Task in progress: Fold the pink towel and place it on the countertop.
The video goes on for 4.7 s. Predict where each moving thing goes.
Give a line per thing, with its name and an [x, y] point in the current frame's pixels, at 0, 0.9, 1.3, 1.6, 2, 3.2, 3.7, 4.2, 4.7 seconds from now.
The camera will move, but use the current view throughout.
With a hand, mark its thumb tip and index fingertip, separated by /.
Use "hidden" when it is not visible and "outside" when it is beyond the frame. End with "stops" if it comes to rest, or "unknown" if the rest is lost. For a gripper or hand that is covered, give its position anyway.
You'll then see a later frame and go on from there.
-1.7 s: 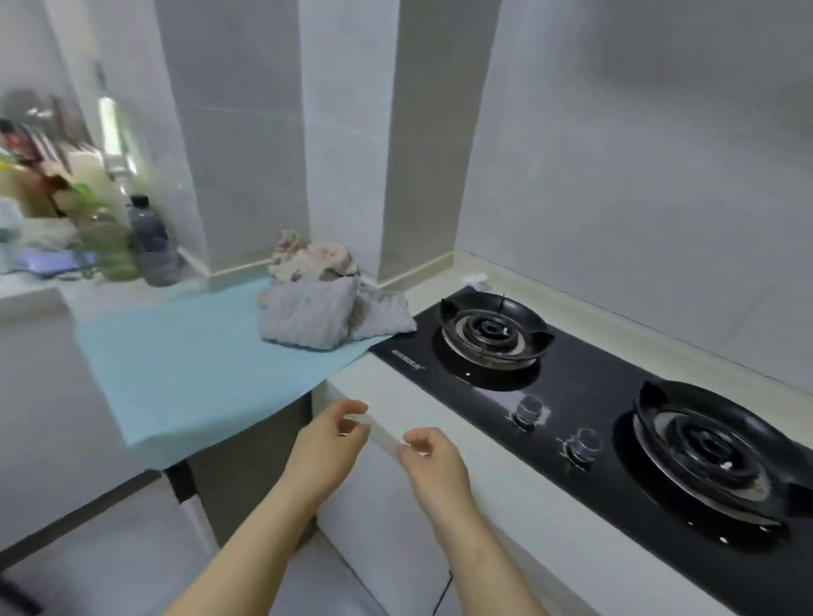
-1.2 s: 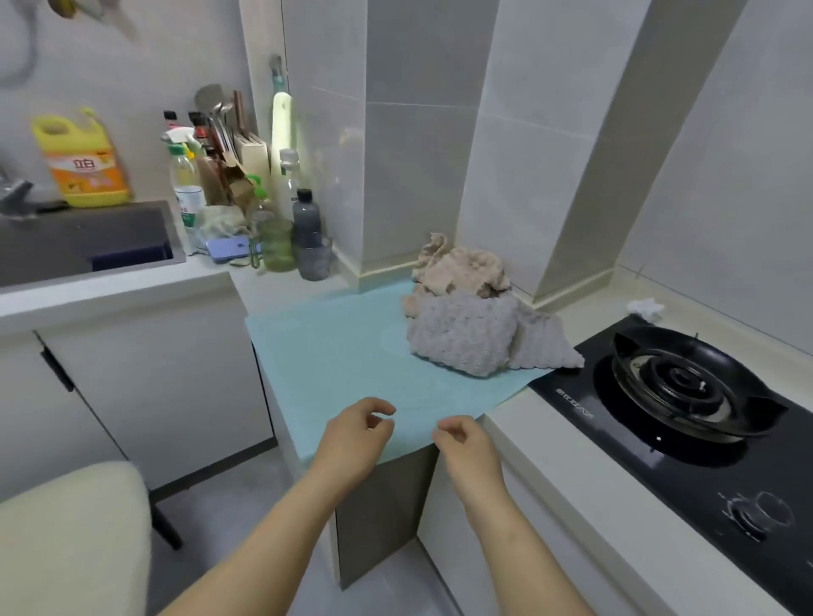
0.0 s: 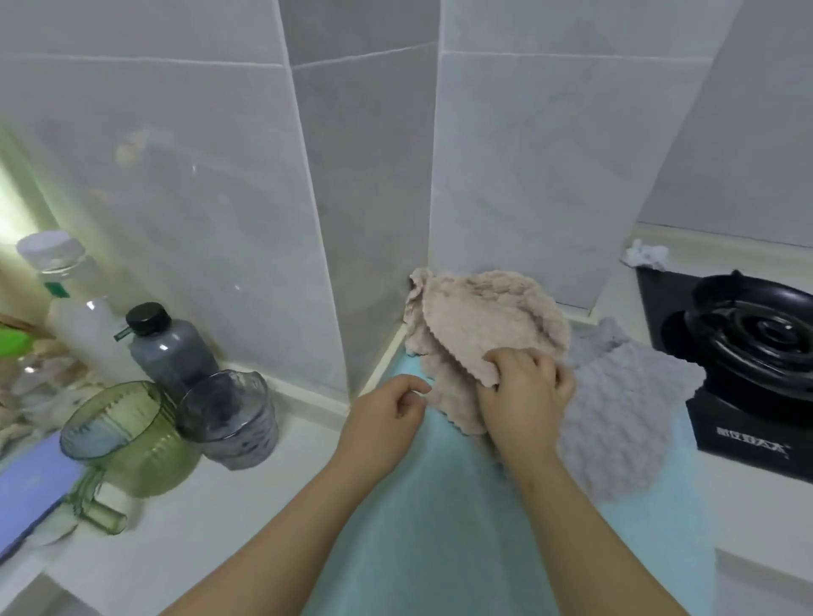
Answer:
pink towel: [489, 333] [444, 512] outside [441, 553] [455, 554] [465, 526] [461, 531] [470, 530] [441, 557]
left hand: [420, 396]/[438, 390] outside/[386, 608] outside [313, 504]/[338, 478] [393, 489]/[400, 451] [387, 434]/[408, 410] [384, 439]/[393, 420] [398, 460]/[415, 451] [335, 601]/outside
right hand: [487, 374]/[482, 366] outside outside [520, 602]/[544, 554] [517, 562]/[539, 514] [587, 549]/[618, 502] [602, 545]/[598, 535] [596, 548]/[600, 521] outside

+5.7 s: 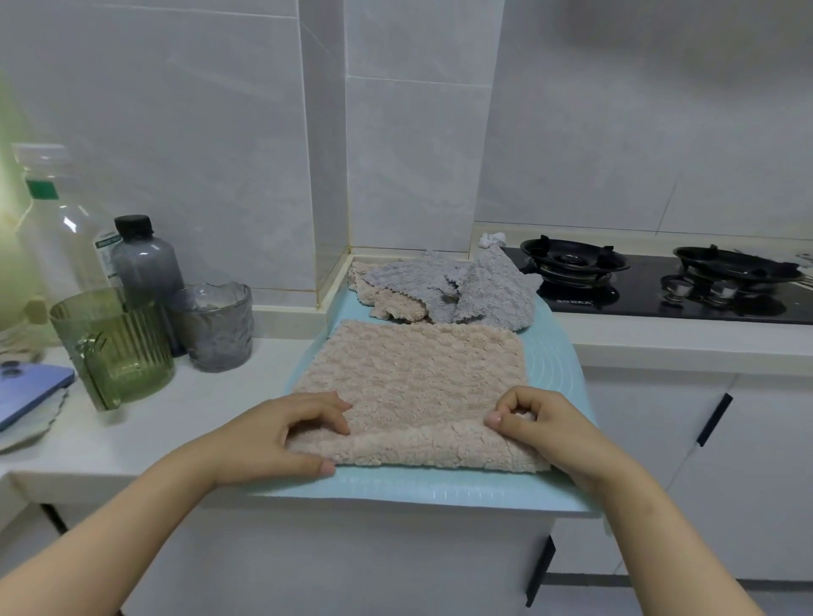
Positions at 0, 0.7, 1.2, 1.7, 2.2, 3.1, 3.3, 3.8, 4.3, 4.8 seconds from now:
pink towel: [417, 396] [418, 388] [415, 408] [419, 384] [414, 391] [414, 384] [413, 386] [412, 386] [409, 383] [430, 381]
left hand: [337, 488]/[363, 425] [314, 377]/[322, 383] [330, 388]/[334, 389] [341, 329]/[342, 335] [334, 331]/[333, 327] [332, 328]/[328, 332] [335, 335]/[325, 337] [331, 335]/[325, 333] [322, 331]/[325, 330] [425, 358]/[424, 327]
right hand: [479, 416]/[496, 427] [502, 387]/[498, 389] [506, 396]/[504, 395] [495, 335]/[496, 336] [489, 347]/[492, 345] [485, 338]/[489, 342] [478, 349]/[490, 346] [487, 351]/[491, 349] [492, 336]/[499, 337] [492, 362]/[510, 335]

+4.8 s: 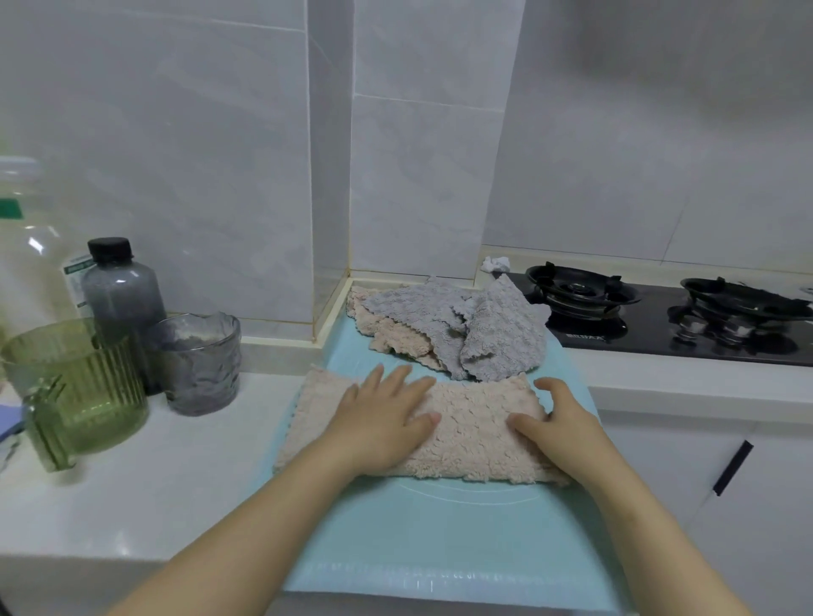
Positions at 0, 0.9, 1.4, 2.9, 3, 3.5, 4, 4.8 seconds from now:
pink towel: [438, 429] [368, 432] [350, 425] [352, 419] [352, 421] [374, 352] [570, 311] outside
left hand: [434, 406]/[432, 367] [337, 334]/[349, 349] [311, 407]/[324, 370] [329, 400]/[319, 375] [329, 405]/[321, 380] [359, 358]/[336, 334] [529, 302]/[514, 279] outside
right hand: [508, 411]/[526, 378] [369, 328]/[370, 313] [383, 372]/[378, 371] [382, 404]/[404, 379] [380, 409]/[397, 380] [389, 372]/[385, 361] [603, 316]/[587, 313] outside

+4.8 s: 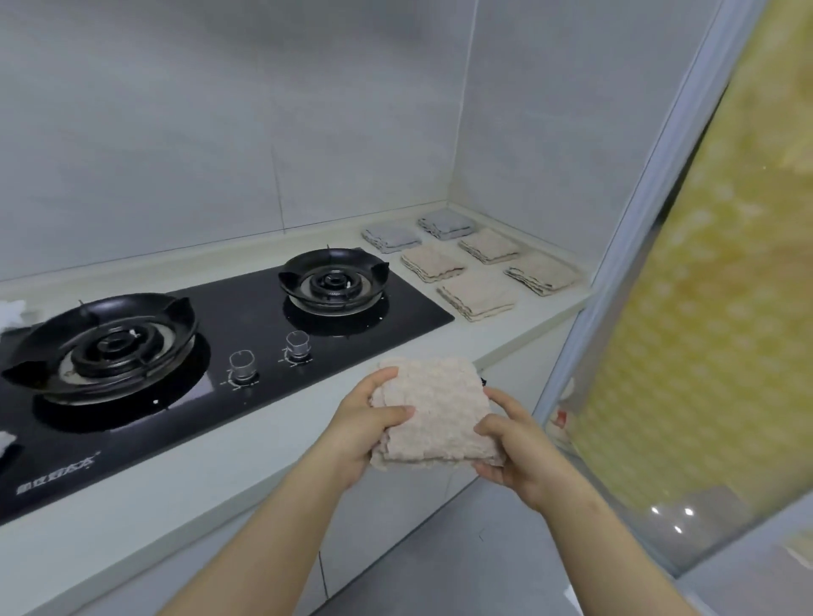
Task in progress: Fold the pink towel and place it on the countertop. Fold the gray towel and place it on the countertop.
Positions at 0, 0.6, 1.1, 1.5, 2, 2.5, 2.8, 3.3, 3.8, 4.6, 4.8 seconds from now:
pink towel: [432, 410] [494, 277] [496, 232] [490, 211] [464, 194] [457, 207] [455, 209] [452, 216] [478, 192] hidden hidden
left hand: [412, 406]/[403, 366] [480, 276]/[471, 256] [486, 233]/[473, 223] [481, 227]/[467, 207] [453, 205]/[443, 193] [448, 216]/[437, 208] [449, 213]/[437, 209] [448, 220]/[435, 216] [445, 208]/[432, 204] [282, 481]/[254, 476] outside
right hand: [473, 428]/[467, 389] [517, 282]/[514, 265] [504, 238]/[500, 223] [497, 218]/[492, 202] [476, 203]/[472, 197] [471, 209]/[466, 206] [458, 213]/[454, 206] [456, 219]/[453, 214] [462, 211]/[453, 208] [303, 448]/[290, 457] [217, 557]/[199, 572]

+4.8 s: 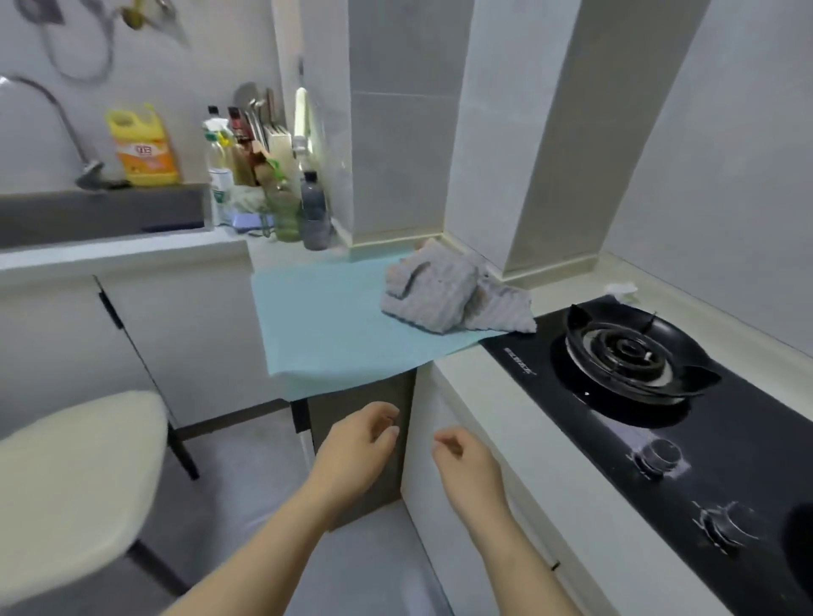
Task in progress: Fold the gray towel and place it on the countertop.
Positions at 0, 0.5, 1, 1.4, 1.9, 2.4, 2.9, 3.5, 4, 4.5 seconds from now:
gray towel: [429, 291] [429, 291] [433, 293] [422, 282] [400, 284] [374, 279] [354, 283] [354, 304] [364, 309] [364, 308]
left hand: [394, 422]/[400, 405] [362, 300]/[368, 294] [373, 271]/[382, 270] [364, 279]/[375, 280] [359, 288]/[369, 285] [353, 276]/[359, 278] [347, 277]/[354, 283] [349, 267]/[358, 261] [355, 262]/[367, 244] [355, 260]/[366, 247]
right hand: [435, 440]/[426, 430] [391, 306]/[387, 300] [397, 283]/[403, 290] [376, 288]/[365, 285] [368, 287]/[354, 290] [346, 276]/[336, 280] [310, 255]/[331, 262] [347, 280]/[362, 265] [369, 299]/[360, 309] [373, 296]/[379, 296]

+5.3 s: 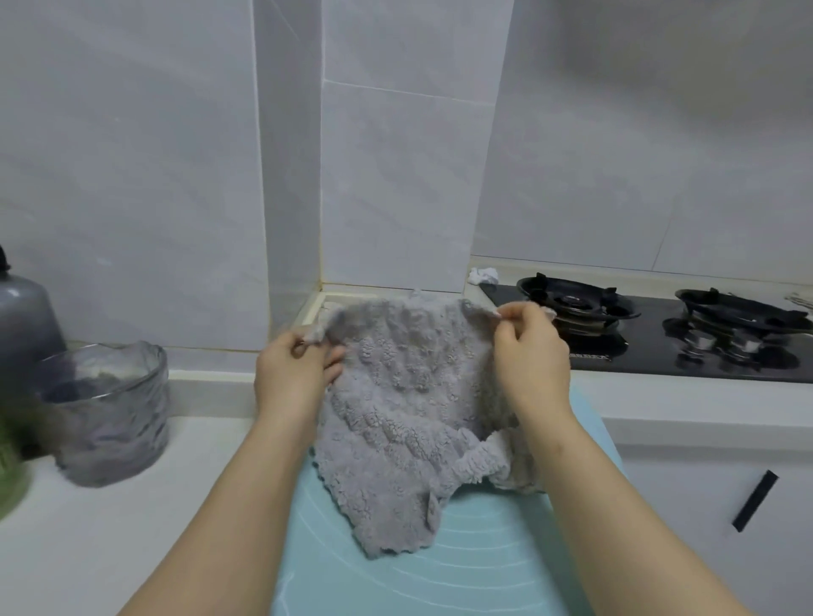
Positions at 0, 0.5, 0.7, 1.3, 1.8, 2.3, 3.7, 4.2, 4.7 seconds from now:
gray towel: [409, 409] [421, 418] [426, 425] [442, 436] [435, 480] outside [421, 502] [412, 465] [414, 469]
left hand: [324, 338]/[327, 327] [416, 395]/[416, 391] [446, 481]/[423, 444] [333, 502]/[349, 500] [288, 539]/[310, 522] outside [319, 409]/[311, 419] [288, 383]/[301, 386] [370, 399]/[368, 356]
right hand: [505, 318]/[494, 300] [466, 425]/[461, 436] [475, 498]/[467, 471] [531, 514]/[538, 514] [548, 560]/[559, 557] outside [541, 440]/[548, 452] [514, 372]/[521, 373] [506, 422]/[532, 416]

